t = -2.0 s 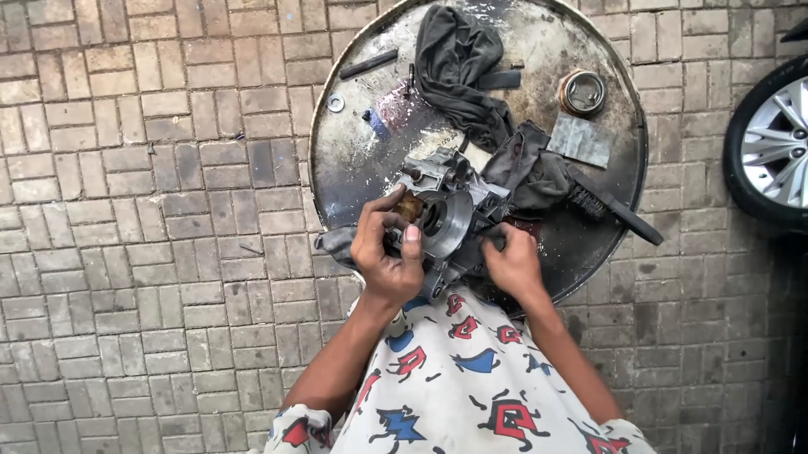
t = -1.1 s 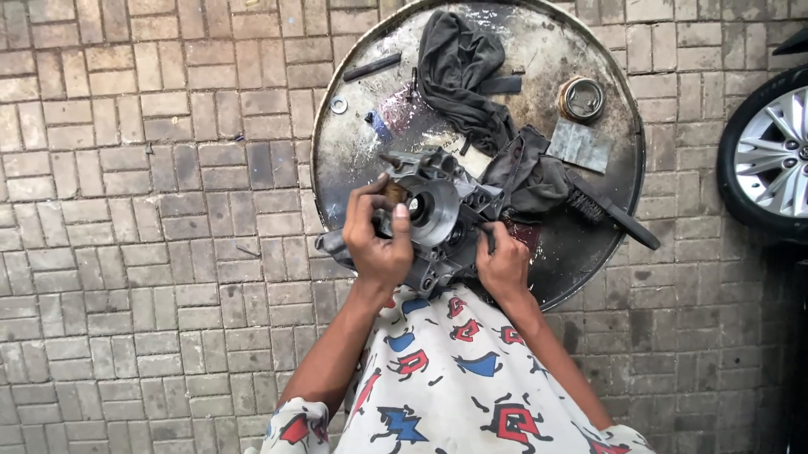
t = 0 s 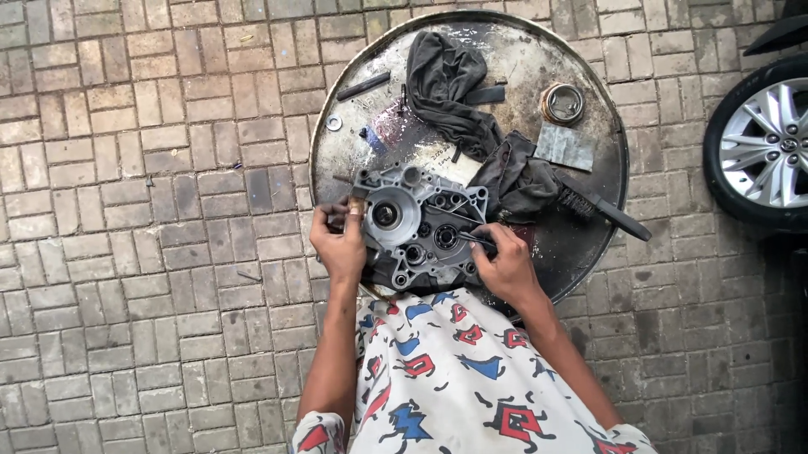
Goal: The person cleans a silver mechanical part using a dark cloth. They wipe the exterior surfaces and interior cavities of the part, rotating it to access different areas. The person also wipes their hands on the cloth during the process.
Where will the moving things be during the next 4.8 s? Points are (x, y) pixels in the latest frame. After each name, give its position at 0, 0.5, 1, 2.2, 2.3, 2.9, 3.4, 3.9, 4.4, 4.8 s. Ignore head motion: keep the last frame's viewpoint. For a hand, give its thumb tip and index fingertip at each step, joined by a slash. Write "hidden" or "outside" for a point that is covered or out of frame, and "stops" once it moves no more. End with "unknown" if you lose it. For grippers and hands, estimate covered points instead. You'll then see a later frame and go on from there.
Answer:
silver engine crankcase half: (417, 227) (439, 196) (424, 191) (412, 223) (413, 220) (435, 193) (437, 193) (447, 196) (424, 189) (384, 223)
small folded dark cleaning cloth: (477, 238) (488, 219) (479, 203) (451, 249) (451, 245) (457, 220) (459, 216) (465, 217) (490, 251) (473, 283)
left hand: (353, 209)/(346, 211) (403, 210)/(393, 213) (385, 233)/(359, 156) (426, 300)/(366, 230) (424, 300)/(366, 231) (432, 257)/(392, 207) (435, 257)/(395, 210) (441, 261)/(403, 208) (400, 244)/(371, 187) (354, 274)/(333, 216)
right hand: (474, 245)/(473, 236) (476, 220)/(478, 214) (467, 201)/(467, 195) (451, 262)/(441, 247) (445, 250)/(438, 233) (455, 226)/(449, 217) (473, 220)/(456, 216) (482, 214)/(458, 208) (492, 253)/(478, 237) (472, 291)/(464, 274)

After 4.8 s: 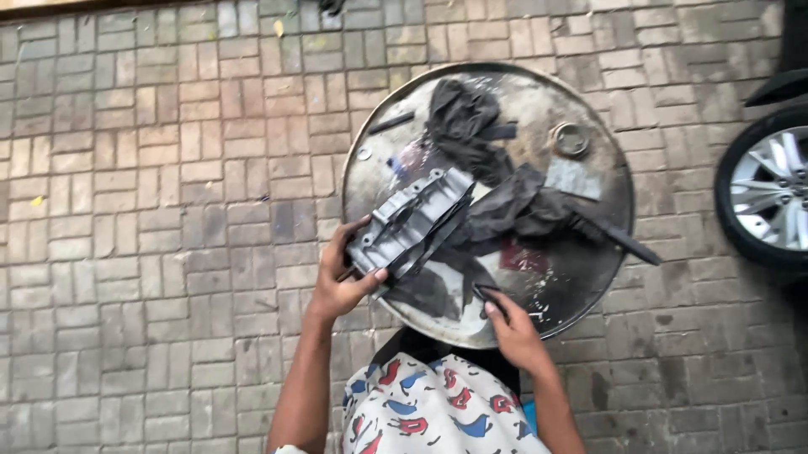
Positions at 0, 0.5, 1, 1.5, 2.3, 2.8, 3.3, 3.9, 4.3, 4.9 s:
silver engine crankcase half: (412, 227) (409, 239) (405, 265) (408, 264) (396, 249) stops
small folded dark cleaning cloth: (490, 298) (491, 292) (496, 286) (456, 277) (442, 260) (432, 256) (427, 250) stops
left hand: (384, 270)/(367, 221) (399, 274)/(374, 218) (394, 323)/(353, 273) (416, 302)/(359, 264) (372, 266)/(351, 255) stops
right hand: (489, 304)/(480, 290) (488, 295)/(480, 281) (493, 290)/(482, 277) (451, 290)/(441, 278) (433, 274)/(430, 260) (429, 270)/(430, 257) (439, 275)/(436, 264) (440, 276)/(432, 263) (438, 276)/(431, 257) (431, 272)/(434, 263)

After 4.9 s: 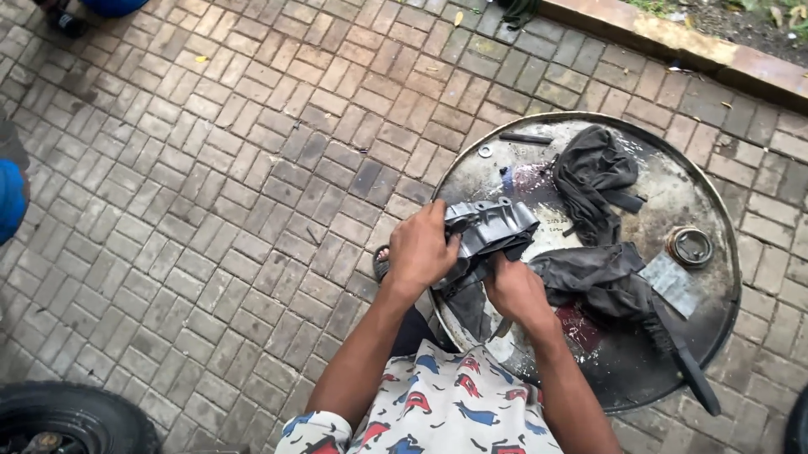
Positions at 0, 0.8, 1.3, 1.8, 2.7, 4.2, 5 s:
small folded dark cleaning cloth: (491, 262) (492, 262) (492, 265) (497, 263) (506, 271) (490, 270) (494, 278)
right hand: (488, 281)/(495, 276) (489, 277)/(491, 269) (494, 289)/(496, 282) (487, 279)/(489, 271) (502, 294)/(508, 282) (488, 287)/(489, 274) (494, 288)/(491, 280)

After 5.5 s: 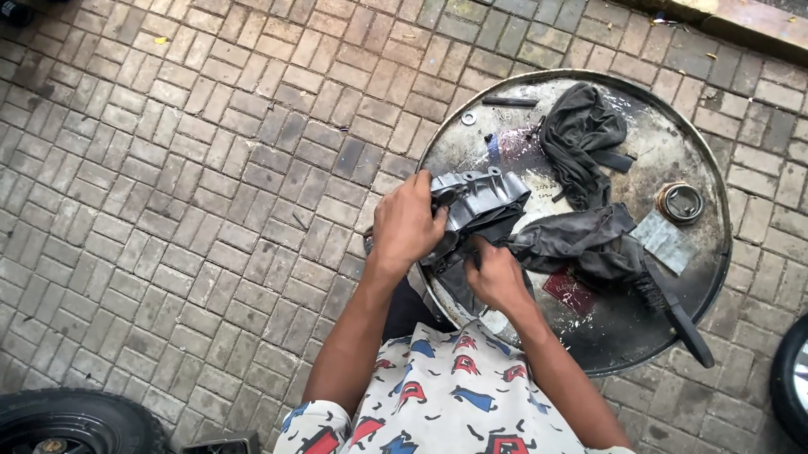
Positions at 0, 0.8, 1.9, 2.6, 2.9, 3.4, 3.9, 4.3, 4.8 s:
right hand: (469, 261)/(465, 252) (459, 258)/(455, 252) (456, 268)/(449, 261) (465, 271)/(459, 267) (466, 261)/(462, 257) stops

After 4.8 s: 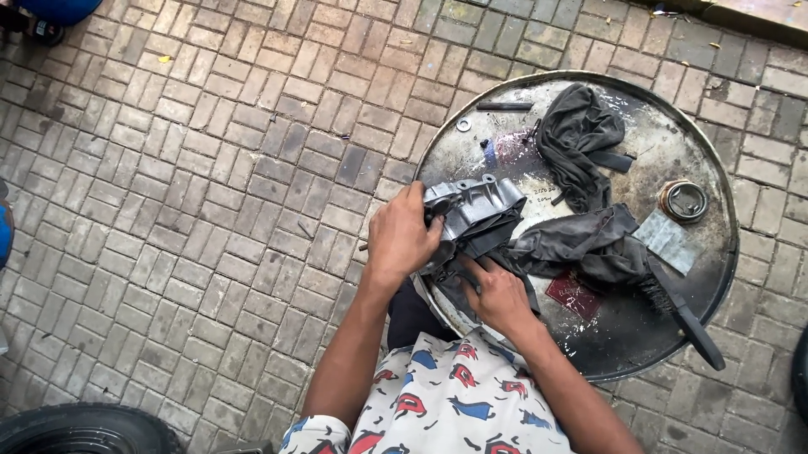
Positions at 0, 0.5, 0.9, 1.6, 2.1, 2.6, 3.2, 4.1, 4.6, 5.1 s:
silver engine crankcase half: (471, 213) (471, 214) (468, 214) (468, 217) stops
small folded dark cleaning cloth: (466, 271) (461, 276) (457, 275) (455, 277) (457, 279) (456, 279) (454, 285) (447, 272) (436, 284) (435, 279)
right hand: (464, 281)/(459, 262) (459, 284)/(453, 271) (464, 292)/(451, 272) (467, 295)/(448, 275) (465, 292)/(451, 270) (465, 292)/(449, 273) (458, 298)/(447, 280) (460, 281)/(441, 269) (449, 306)/(423, 284) (448, 295)/(429, 273)

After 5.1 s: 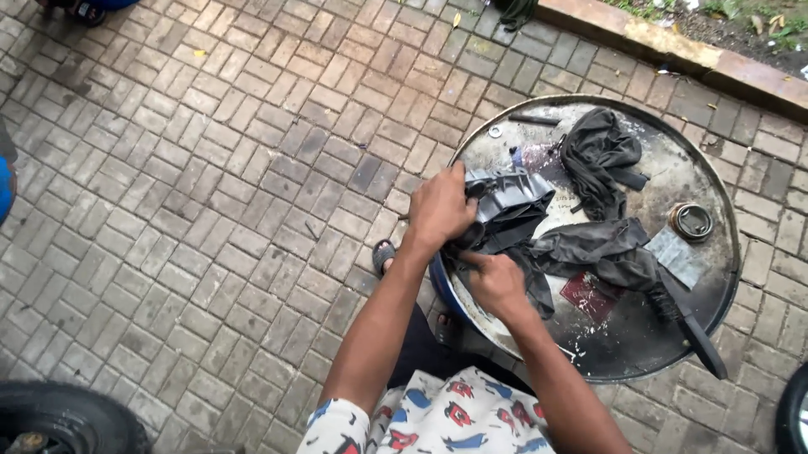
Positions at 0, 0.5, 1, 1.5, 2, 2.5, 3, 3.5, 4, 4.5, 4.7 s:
small folded dark cleaning cloth: (465, 261) (462, 259) (504, 295) (605, 308) (610, 293) (591, 255) (504, 248) (511, 240) (516, 243) (515, 250) (511, 240)
right hand: (477, 276)/(459, 256) (475, 272)/(460, 256) (516, 309)/(494, 293) (594, 314)/(591, 299) (606, 290)/(604, 286) (576, 252)/(575, 242) (503, 255)/(503, 252) (515, 252)/(506, 241) (529, 260)/(514, 241) (524, 263)/(513, 245) (514, 262)/(507, 238)

